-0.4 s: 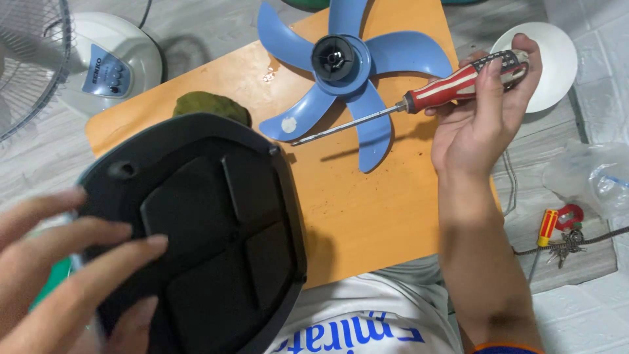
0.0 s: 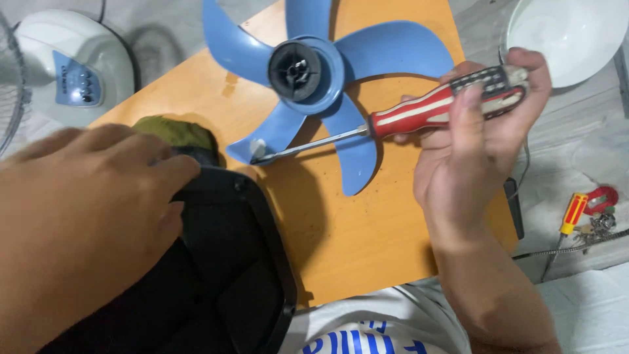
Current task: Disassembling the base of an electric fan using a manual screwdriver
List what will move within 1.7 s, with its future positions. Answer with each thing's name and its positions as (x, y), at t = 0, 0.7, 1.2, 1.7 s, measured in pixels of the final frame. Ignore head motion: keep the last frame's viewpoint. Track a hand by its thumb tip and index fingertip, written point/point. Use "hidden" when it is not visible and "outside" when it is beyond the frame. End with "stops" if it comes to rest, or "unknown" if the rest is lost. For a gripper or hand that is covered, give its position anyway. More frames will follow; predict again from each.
stars-and-stripes screwdriver: (403, 119) (418, 164) (420, 176) (410, 178)
left hand: (164, 212)/(173, 181) (230, 219)/(239, 214) (227, 220)/(239, 214) (228, 227)/(237, 224)
right hand: (467, 92)/(519, 52) (474, 148)/(519, 101) (465, 185)/(513, 128) (439, 205)/(495, 159)

